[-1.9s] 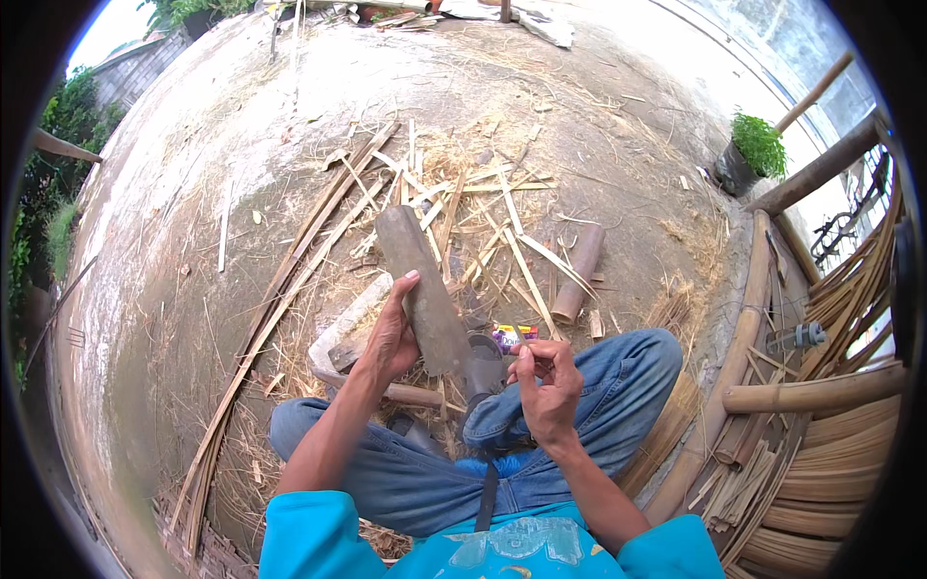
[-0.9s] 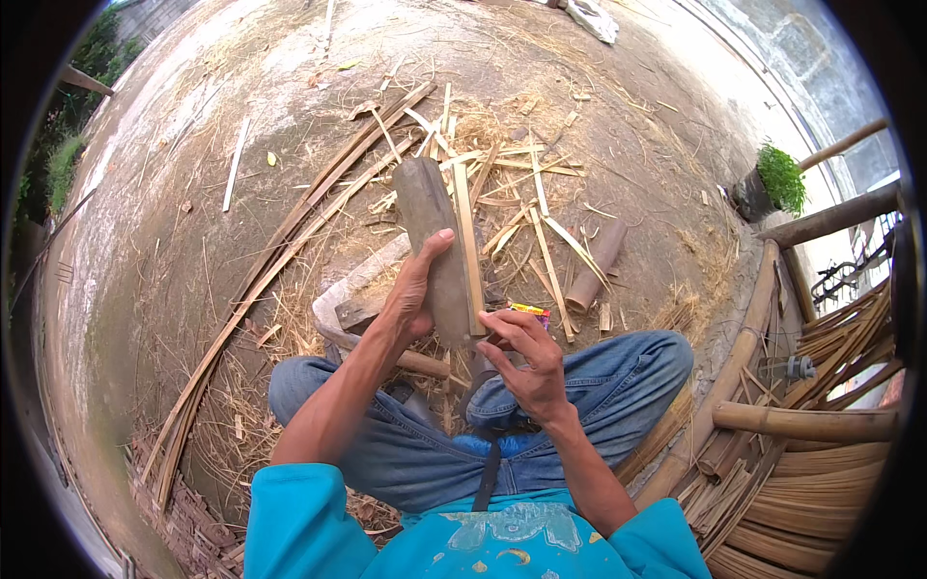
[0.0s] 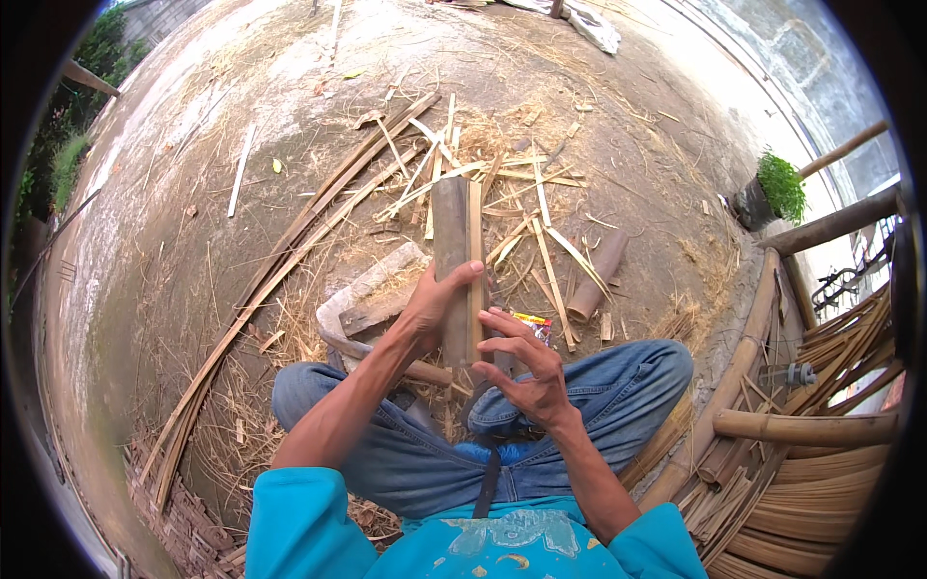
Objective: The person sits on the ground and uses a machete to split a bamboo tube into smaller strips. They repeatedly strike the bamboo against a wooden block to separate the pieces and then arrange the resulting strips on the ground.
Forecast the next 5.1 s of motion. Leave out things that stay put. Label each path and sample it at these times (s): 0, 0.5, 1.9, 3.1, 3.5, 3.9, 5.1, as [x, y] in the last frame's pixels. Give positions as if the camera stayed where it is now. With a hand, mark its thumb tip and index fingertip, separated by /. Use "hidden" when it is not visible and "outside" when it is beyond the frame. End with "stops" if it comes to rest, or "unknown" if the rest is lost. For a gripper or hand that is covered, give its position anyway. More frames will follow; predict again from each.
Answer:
gray bamboo half-section: [453, 268] [449, 266] [451, 265] [456, 265] [451, 265] [451, 270] [437, 289]
left hand: [475, 264]/[474, 270] [475, 262]/[480, 267] [483, 267]/[470, 256] [492, 273]/[470, 244] [487, 270]/[468, 244] [491, 270]/[470, 249] [274, 260]/[319, 200]
right hand: [477, 370]/[483, 348] [480, 364]/[483, 336] [502, 350]/[501, 322] [482, 352]/[495, 294] [482, 350]/[494, 292] [489, 348]/[494, 297] [558, 257]/[541, 253]

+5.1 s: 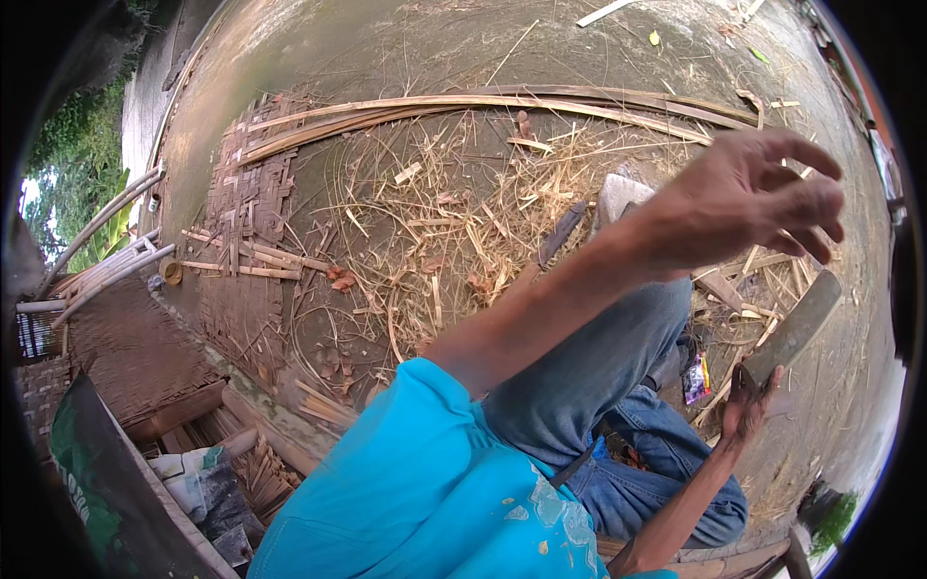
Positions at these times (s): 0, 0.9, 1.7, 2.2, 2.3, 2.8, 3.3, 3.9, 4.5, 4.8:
gray bamboo half-section: [792, 330] [747, 376] stops
thin bamboo strip: hidden [728, 349] [721, 351] [789, 279] [796, 271] [784, 266] stops
brown bamboo tube: hidden hidden [496, 108] [734, 172] [759, 213] [756, 250] [750, 249] [750, 252] stops
left hand: [833, 195]/[826, 179] [415, 365]/[369, 355] [502, 82]/[441, 43] [765, 132]/[726, 108] [792, 173]/[759, 150] [791, 220]/[774, 188] [796, 218]/[769, 192] [793, 225]/[764, 191] [799, 237]/[769, 192] [796, 237]/[771, 193]
right hand: [778, 375]/[769, 354] [698, 362]/[705, 382] [702, 372]/[696, 382] [772, 354]/[770, 338] [773, 350]/[773, 330] [763, 341]/[765, 319] [758, 338]/[759, 319] [750, 339]/[768, 320] [744, 342]/[764, 322] [737, 345]/[762, 325]

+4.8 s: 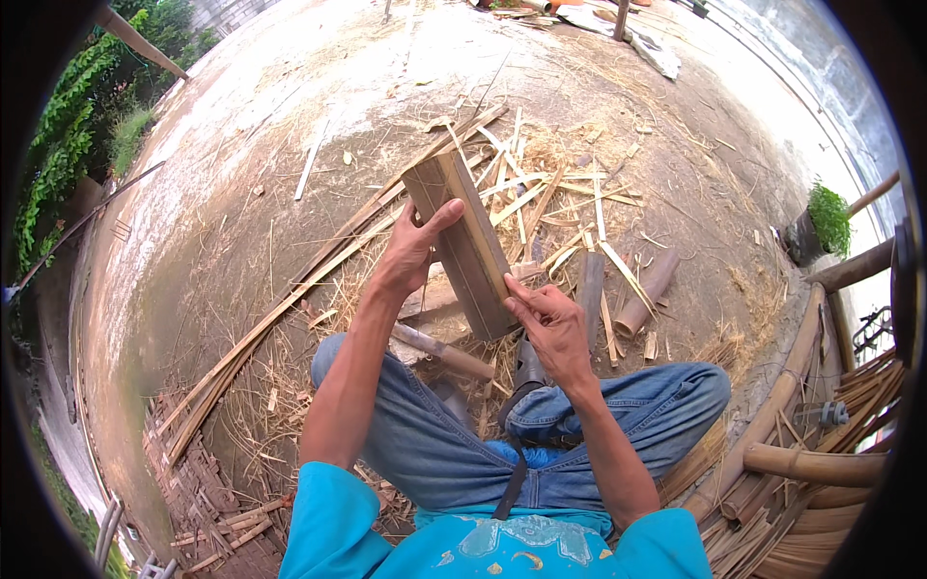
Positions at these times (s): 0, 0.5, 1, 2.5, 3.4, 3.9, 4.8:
thin bamboo strip: [477, 229] [478, 246] [489, 258] [583, 308] hidden hidden hidden
brown bamboo tube: [462, 249] [464, 257] [471, 267] [550, 291] [452, 250] [446, 253] [429, 264]
left hand: [457, 205]/[444, 193] [457, 201]/[462, 202] [472, 217]/[464, 214] [507, 292]/[517, 273] [421, 225]/[416, 252] [412, 224]/[407, 254] [400, 231]/[403, 245]
right hand: [509, 307]/[512, 274] [507, 306]/[506, 282] [510, 311]/[503, 295] [568, 323]/[549, 317] [736, 550]/[738, 554] [772, 483]/[774, 477] [478, 397]/[490, 375]

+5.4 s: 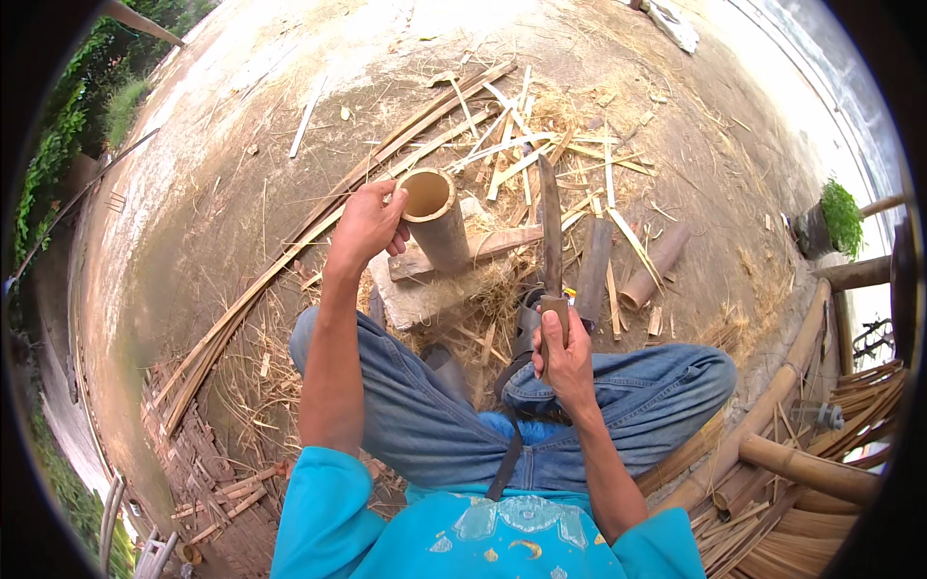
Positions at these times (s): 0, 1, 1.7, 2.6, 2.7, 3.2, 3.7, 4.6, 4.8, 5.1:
brown bamboo tube: [436, 220] [440, 218] [446, 214] [464, 221] [459, 222] [468, 232] [453, 205] [459, 209] stops
machete with wooden handle: [552, 253] [466, 155] [462, 176] [488, 197] [491, 199] [532, 168] [523, 134] [465, 181] [466, 179] [589, 117]
left hand: [406, 188]/[410, 202] [409, 197]/[417, 222] [462, 244]/[426, 184] [481, 251]/[458, 185] [477, 252]/[454, 190] [480, 273]/[458, 197] [479, 230]/[443, 181] [481, 232]/[451, 190] stops
right hand: [546, 315]/[538, 322] [477, 259]/[489, 255] [490, 243]/[499, 240] [510, 261]/[521, 257] [513, 264]/[523, 274] [499, 214]/[505, 221] [503, 198]/[512, 202] [475, 246]/[494, 249] [474, 241]/[493, 244] [498, 238]/[514, 230]

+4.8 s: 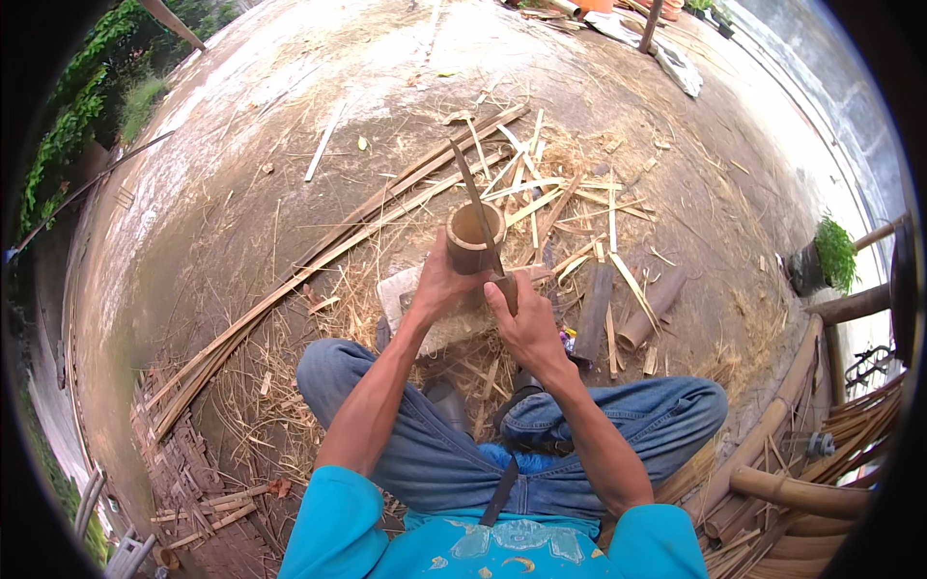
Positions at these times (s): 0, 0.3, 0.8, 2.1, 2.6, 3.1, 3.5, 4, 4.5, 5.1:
brown bamboo tube: [472, 249] [472, 250] [471, 250] [475, 251] [480, 256] [477, 256] [483, 256] [460, 256] [454, 242] [449, 254]
machete with wooden handle: [482, 224] [600, 174] [478, 223] [487, 230] [494, 239] [490, 243] [501, 249] [478, 251] [479, 234] [470, 251]
left hand: [496, 274]/[472, 231] [493, 274]/[468, 231] [493, 274]/[467, 231] [493, 276]/[467, 236] [502, 94]/[495, 87] [504, 120]/[495, 111] [508, 136]/[501, 135] [465, 126]/[459, 111] [455, 128]/[451, 111] [437, 135]/[437, 130]
right hand: [488, 283]/[504, 286] [514, 282]/[527, 275] [492, 286]/[508, 282] [511, 276]/[532, 280] [514, 286]/[537, 283] [511, 293]/[533, 294] [521, 290]/[544, 299] [507, 298]/[531, 296] [512, 286]/[543, 290] [495, 296]/[512, 301]

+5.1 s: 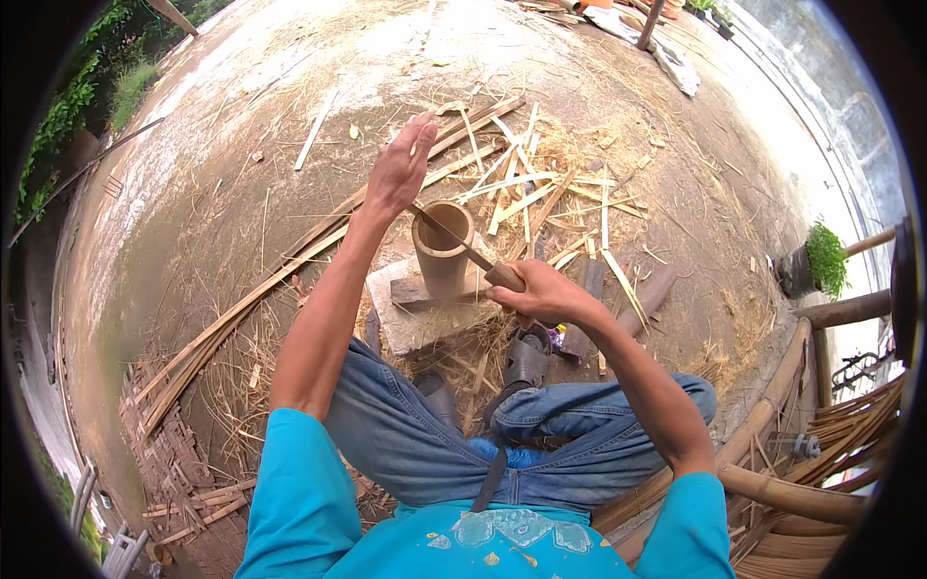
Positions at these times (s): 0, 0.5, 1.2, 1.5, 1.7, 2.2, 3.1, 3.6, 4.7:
brown bamboo tube: [442, 250] [469, 256] [440, 257] [445, 282] [433, 277] [426, 260] [438, 238] [421, 198] [439, 247]
machete with wooden handle: [463, 248] [530, 215] [473, 269] [514, 255] [526, 288] [483, 304] [464, 337] [524, 323] [520, 323]
left hand: [433, 128]/[432, 123] [544, 181]/[515, 204] [476, 217]/[468, 175] [486, 238]/[486, 198] [411, 189]/[402, 204] [358, 183]/[384, 206] [449, 221]/[431, 212] [408, 192]/[392, 183] [436, 231]/[422, 217]
right hand: [488, 294]/[505, 298] [550, 234]/[564, 235] [497, 290]/[505, 284] [520, 291]/[532, 297] [518, 322]/[526, 334] [474, 349]/[482, 355] [463, 385]/[466, 391] [500, 363]/[503, 371] [502, 361]/[499, 368]

